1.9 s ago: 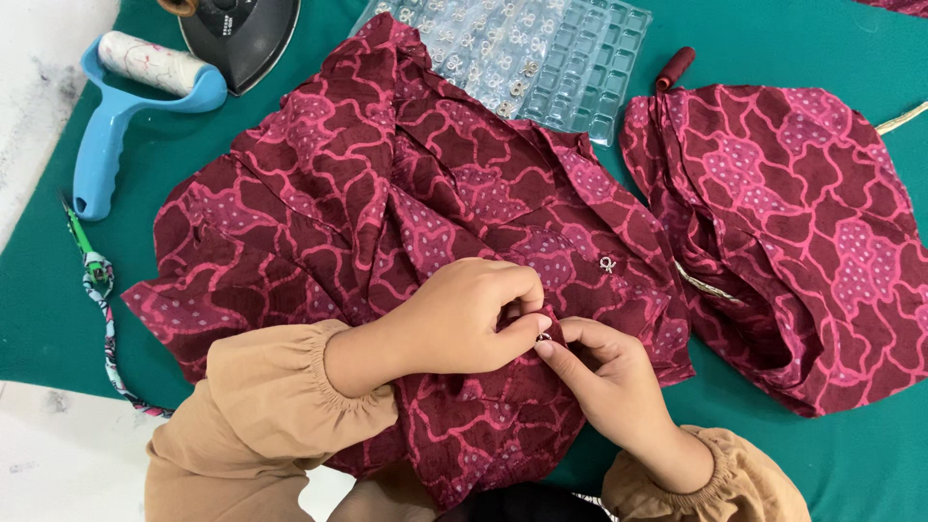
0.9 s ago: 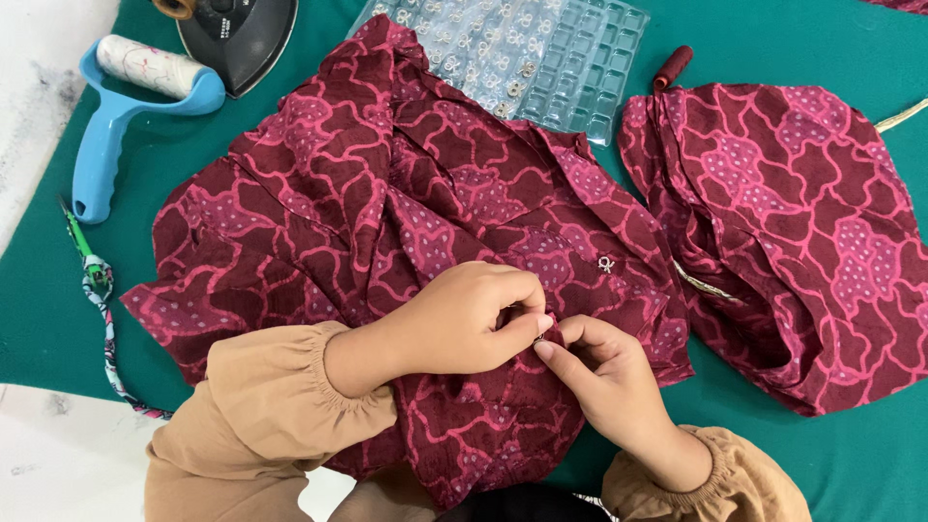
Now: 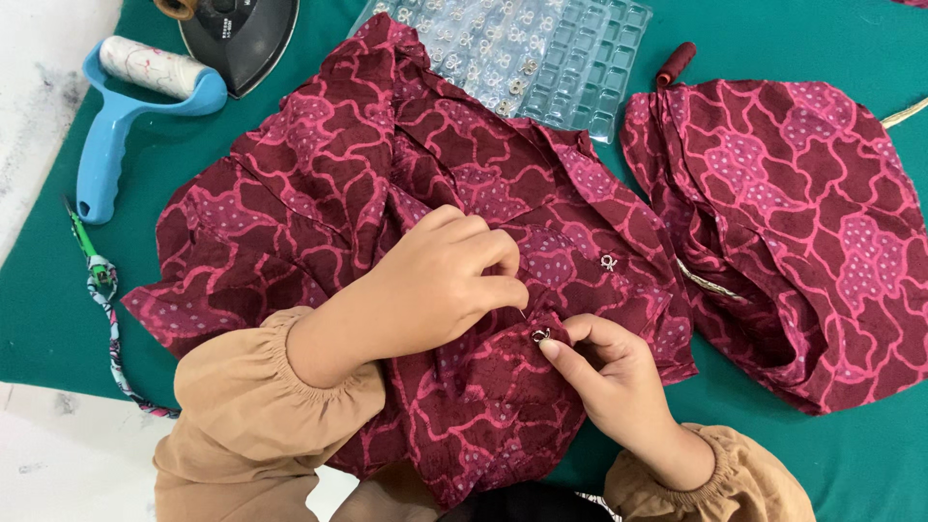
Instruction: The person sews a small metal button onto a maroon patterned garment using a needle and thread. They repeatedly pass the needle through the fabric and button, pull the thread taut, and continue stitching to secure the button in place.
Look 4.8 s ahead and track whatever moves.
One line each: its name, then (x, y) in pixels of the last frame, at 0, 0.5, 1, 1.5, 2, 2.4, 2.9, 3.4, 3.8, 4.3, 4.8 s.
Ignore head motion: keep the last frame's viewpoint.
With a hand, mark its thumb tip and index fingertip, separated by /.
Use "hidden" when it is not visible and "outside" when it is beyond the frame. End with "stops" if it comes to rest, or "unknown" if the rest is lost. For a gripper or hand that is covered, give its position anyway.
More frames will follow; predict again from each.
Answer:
small metal button: (541, 335) (541, 334) (540, 333) (549, 338) (549, 331) (555, 321) (552, 314) (549, 306) (547, 299) (557, 303) (559, 331)
sewing needle with thread: (522, 312) (525, 315) hidden hidden hidden hidden (546, 309) (582, 308) (603, 308) hidden hidden
left hand: (497, 299)/(514, 306) (500, 304)/(518, 308) (504, 325)/(519, 321) (517, 370)/(509, 357) (526, 378)/(515, 357) (532, 314)/(520, 298) (537, 312)/(523, 299) (530, 318)/(525, 305) (535, 294)/(530, 288) (541, 284)/(533, 280) (510, 499)/(545, 425)
right hand: (548, 350)/(548, 350) (547, 349)/(549, 349) (547, 348)/(547, 346) (554, 340)/(565, 337) (557, 334)/(556, 328) (566, 331)/(566, 323) (574, 324)/(560, 308) (552, 337)/(549, 331) (620, 314)/(616, 312) outside (918, 507)/(880, 509)

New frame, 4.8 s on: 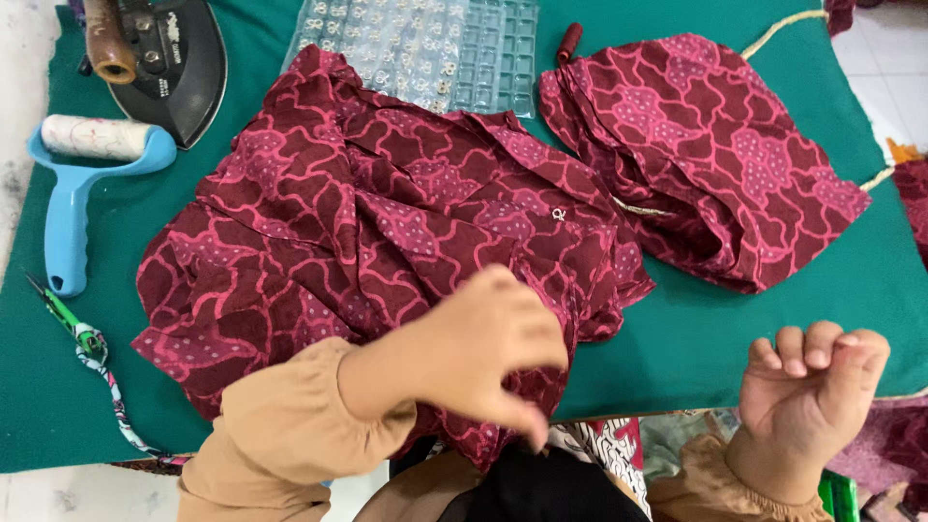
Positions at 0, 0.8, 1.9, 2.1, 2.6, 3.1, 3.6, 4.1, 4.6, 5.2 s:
small metal button: (536, 293) (549, 332) hidden hidden (541, 352) (541, 348) (539, 351) hidden hidden (540, 349)
left hand: (531, 442)/(545, 368) (532, 320)/(510, 313) (546, 341)/(530, 329) (552, 348)/(540, 338) (538, 315)/(540, 321) (535, 335)/(524, 325) (534, 334)/(523, 321) (546, 340)/(537, 332) (546, 337)/(535, 328) (539, 306)/(540, 314)
right hand: (862, 356)/(836, 368) (560, 363)/(561, 328) (544, 366)/(547, 365) (539, 365)/(544, 372) (542, 367)/(569, 381) (543, 364)/(544, 367) (542, 364)/(547, 365) (542, 367)/(541, 367) (542, 367)/(543, 366) (546, 365)/(561, 376)

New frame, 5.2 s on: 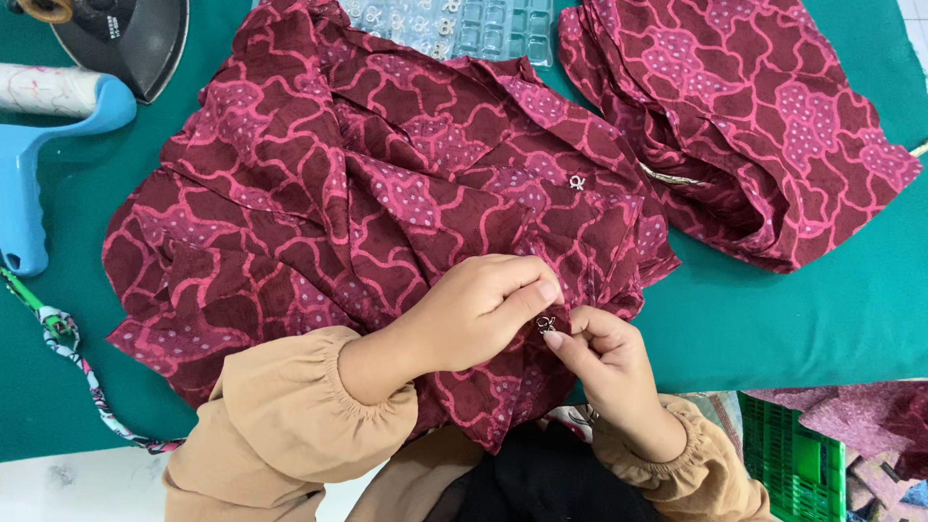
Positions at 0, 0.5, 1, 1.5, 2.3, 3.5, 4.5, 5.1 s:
small metal button: (547, 323) (549, 317) (543, 314) (546, 315) (541, 305) (543, 311) (544, 314) (540, 304)
left hand: (553, 288)/(552, 294) (546, 330)/(547, 306) (543, 323)/(547, 300) (544, 316)/(546, 293) (545, 317)/(534, 296) (544, 321)/(540, 304) (547, 324)/(543, 309) (541, 313)/(537, 295)
right hand: (553, 340)/(568, 352) (553, 334)/(573, 353) (596, 340)/(572, 325) (600, 313)/(587, 304) (551, 323)/(556, 319) (571, 318)/(562, 322) (565, 315)/(563, 315) (561, 329)/(580, 293)

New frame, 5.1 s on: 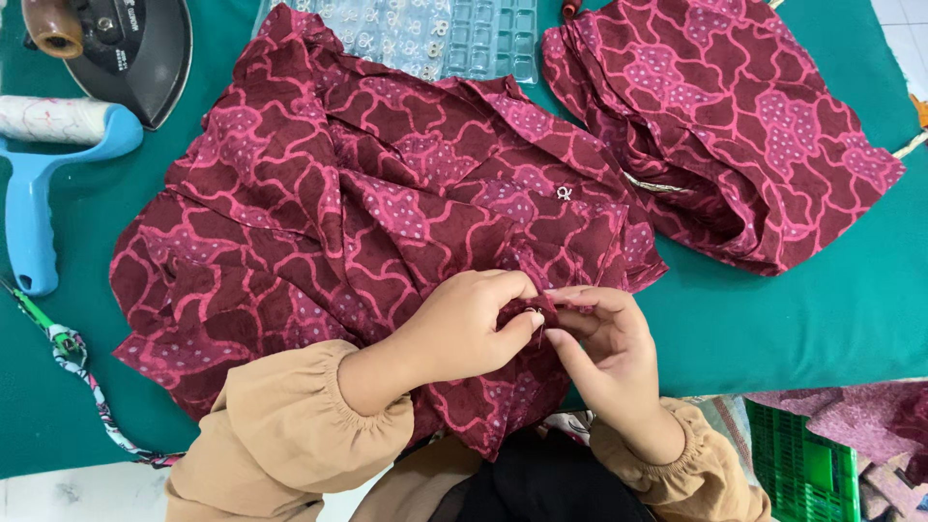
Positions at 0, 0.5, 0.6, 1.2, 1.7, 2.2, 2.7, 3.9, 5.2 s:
small metal button: (534, 312) (543, 308) (545, 311) (543, 309) (541, 308) (543, 322) (544, 333) (543, 351) hidden
sewing needle with thread: hidden hidden hidden hidden hidden hidden hidden (539, 381) (550, 346)
left hand: (535, 321)/(531, 303) (531, 320)/(530, 283) (532, 325)/(541, 300) (549, 342)/(552, 331) (466, 433)/(462, 430) outside outside/(409, 501) (528, 432)/(541, 415) (516, 394)/(494, 362)
right hand: (556, 336)/(574, 300) (559, 325)/(579, 304) (563, 324)/(571, 305) (548, 338)/(541, 324) (558, 322)/(549, 304) (559, 334)/(552, 318) (558, 352)/(553, 327) (562, 366)/(555, 345) (558, 388)/(542, 383)

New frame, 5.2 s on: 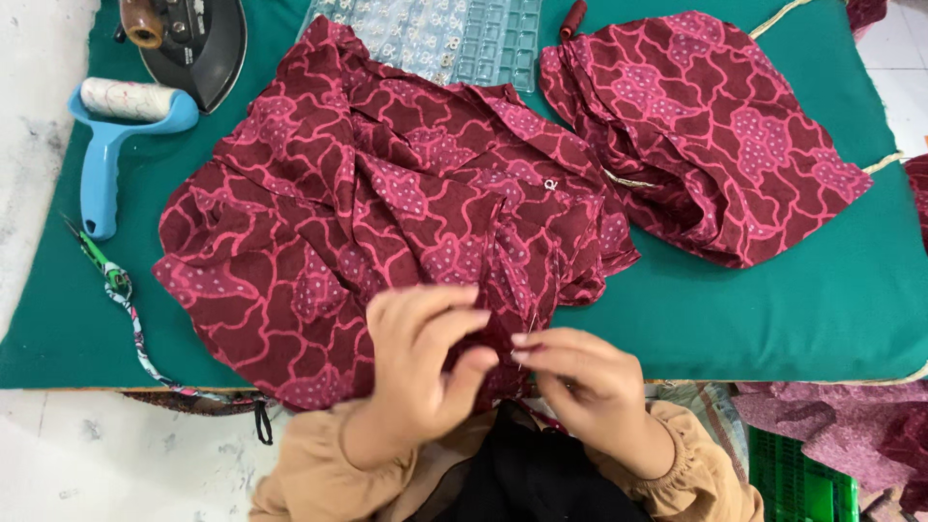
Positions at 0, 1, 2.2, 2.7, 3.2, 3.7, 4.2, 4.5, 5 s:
small metal button: hidden (512, 357) (501, 355) (501, 353) (501, 351) (500, 339) (502, 326) (502, 323) (501, 317)
sewing needle with thread: (532, 323) hidden hidden hidden hidden hidden hidden hidden (498, 350)
left hand: (494, 354)/(475, 323) (321, 179)/(318, 178) (474, 321)/(499, 319) (472, 323)/(501, 320) (476, 319)/(501, 319) (485, 318)/(501, 304) (498, 350)/(512, 336) (510, 365)/(519, 359) (481, 390)/(495, 379)
right hand: (537, 364)/(522, 354) (530, 370)/(521, 354) (518, 367)/(508, 352) (518, 364)/(508, 349) (519, 361)/(507, 348) (515, 351)/(503, 336) (524, 340)/(513, 320) (524, 334)/(511, 315) (518, 327)/(510, 310)

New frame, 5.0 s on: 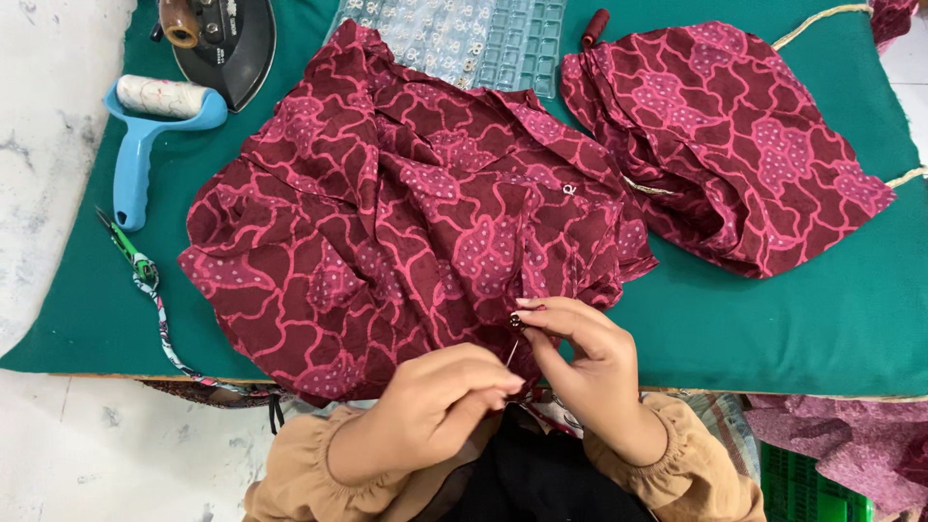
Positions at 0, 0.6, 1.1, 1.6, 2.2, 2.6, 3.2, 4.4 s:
small metal button: (515, 320) (516, 330) hidden hidden hidden (506, 381) hidden hidden
sewing needle with thread: (512, 352) (521, 365) hidden hidden (479, 279) hidden hidden hidden
left hand: (494, 392)/(509, 381) (518, 399)/(528, 381) (515, 390)/(517, 370) (507, 409)/(478, 367) (458, 252)/(468, 258) (374, 131)/(376, 131) (334, 121)/(333, 116) (259, 466)/(222, 415)
right hand: (532, 330)/(525, 314) (534, 342)/(526, 325) (532, 353)/(526, 337) (511, 402)/(512, 384) (513, 391)/(506, 389) (529, 384)/(517, 379) (525, 375)/(522, 374) (531, 379)/(535, 380)

